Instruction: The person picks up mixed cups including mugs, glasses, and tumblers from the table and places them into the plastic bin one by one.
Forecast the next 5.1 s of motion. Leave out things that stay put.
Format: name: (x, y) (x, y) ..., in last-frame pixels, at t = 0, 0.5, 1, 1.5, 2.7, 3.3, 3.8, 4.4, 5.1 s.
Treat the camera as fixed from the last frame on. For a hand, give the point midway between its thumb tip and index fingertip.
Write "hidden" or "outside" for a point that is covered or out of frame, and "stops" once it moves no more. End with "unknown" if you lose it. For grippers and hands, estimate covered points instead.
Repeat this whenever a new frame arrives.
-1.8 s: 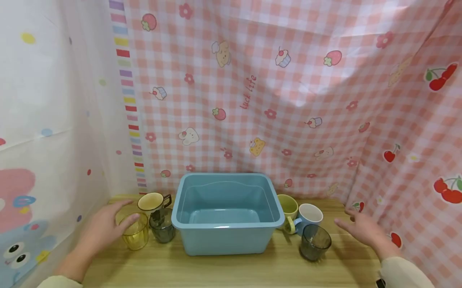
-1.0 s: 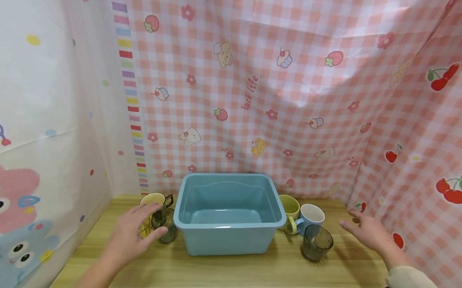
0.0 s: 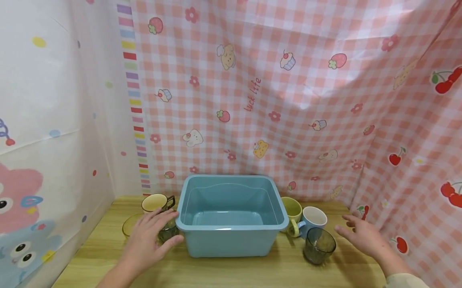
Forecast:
smoky gray glass cup: (319, 246) (319, 246) (319, 246) (318, 246) (319, 245) (320, 244) (320, 243) (323, 239) (325, 235)
left hand: (182, 222) (185, 222) (186, 226) (186, 229) stops
right hand: (332, 217) (326, 217) (315, 224) (309, 235) (309, 234) (310, 232) (312, 231) (313, 227) (314, 223)

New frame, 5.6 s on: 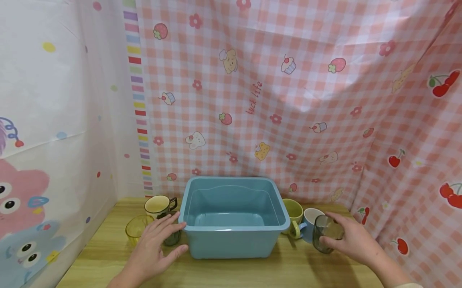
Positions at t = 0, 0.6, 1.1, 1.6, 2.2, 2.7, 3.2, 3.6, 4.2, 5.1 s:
smoky gray glass cup: (327, 234) (327, 229) (326, 225) (325, 221) (324, 218) (319, 213) (315, 207) (310, 202) (305, 198) (293, 194)
right hand: (316, 222) (316, 217) (316, 214) (315, 211) (313, 207) (309, 201) (304, 196) (299, 192) (295, 188) (284, 185)

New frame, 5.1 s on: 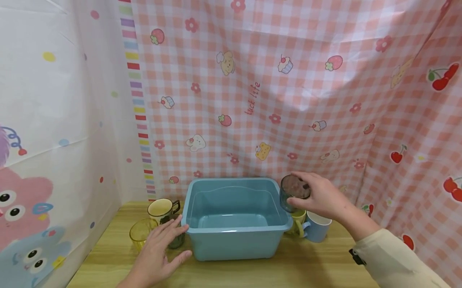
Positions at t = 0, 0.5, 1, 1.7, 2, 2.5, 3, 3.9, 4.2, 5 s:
smoky gray glass cup: (295, 194) (287, 193) (281, 195) (270, 197) (266, 198) (261, 200) (256, 201) (250, 205) (247, 206) (240, 208)
right hand: (285, 184) (279, 184) (273, 186) (263, 189) (259, 190) (254, 191) (249, 193) (243, 195) (241, 196) (234, 198)

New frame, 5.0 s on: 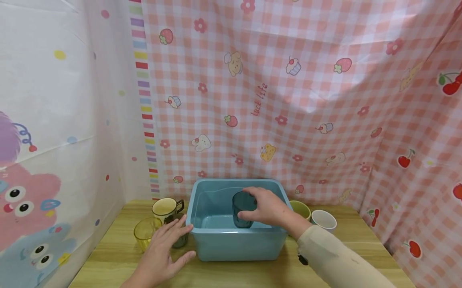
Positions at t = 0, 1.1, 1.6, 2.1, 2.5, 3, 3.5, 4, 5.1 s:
smoky gray glass cup: (245, 209) (238, 212) (235, 214) (231, 215) (230, 215) (227, 216) (225, 216) (222, 217) (215, 220)
right hand: (239, 199) (233, 203) (230, 206) (227, 208) (225, 208) (223, 209) (220, 209) (218, 209) (212, 214)

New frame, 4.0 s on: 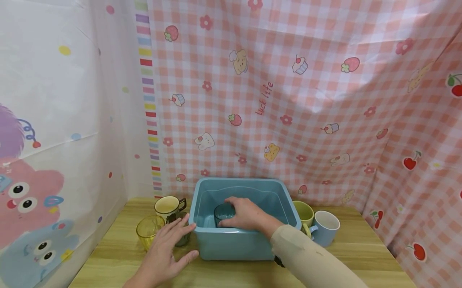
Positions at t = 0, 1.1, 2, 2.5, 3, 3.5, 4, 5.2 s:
smoky gray glass cup: (225, 217) (218, 219) (214, 222) stops
right hand: (221, 209) (215, 213) (215, 219) (215, 220) (216, 218) (215, 220) (217, 220) (224, 199)

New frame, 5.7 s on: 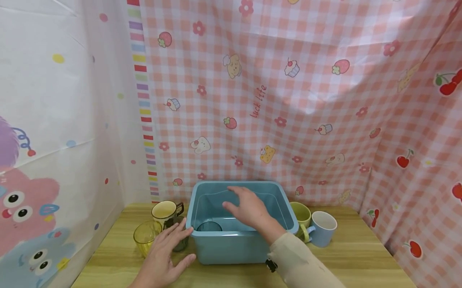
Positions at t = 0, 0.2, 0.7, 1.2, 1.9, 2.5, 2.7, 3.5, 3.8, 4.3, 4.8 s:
right hand: (224, 193) (226, 193) (229, 192) (233, 192) (238, 191) (243, 190) (245, 190) (259, 189) (265, 189) (277, 189) (290, 194)

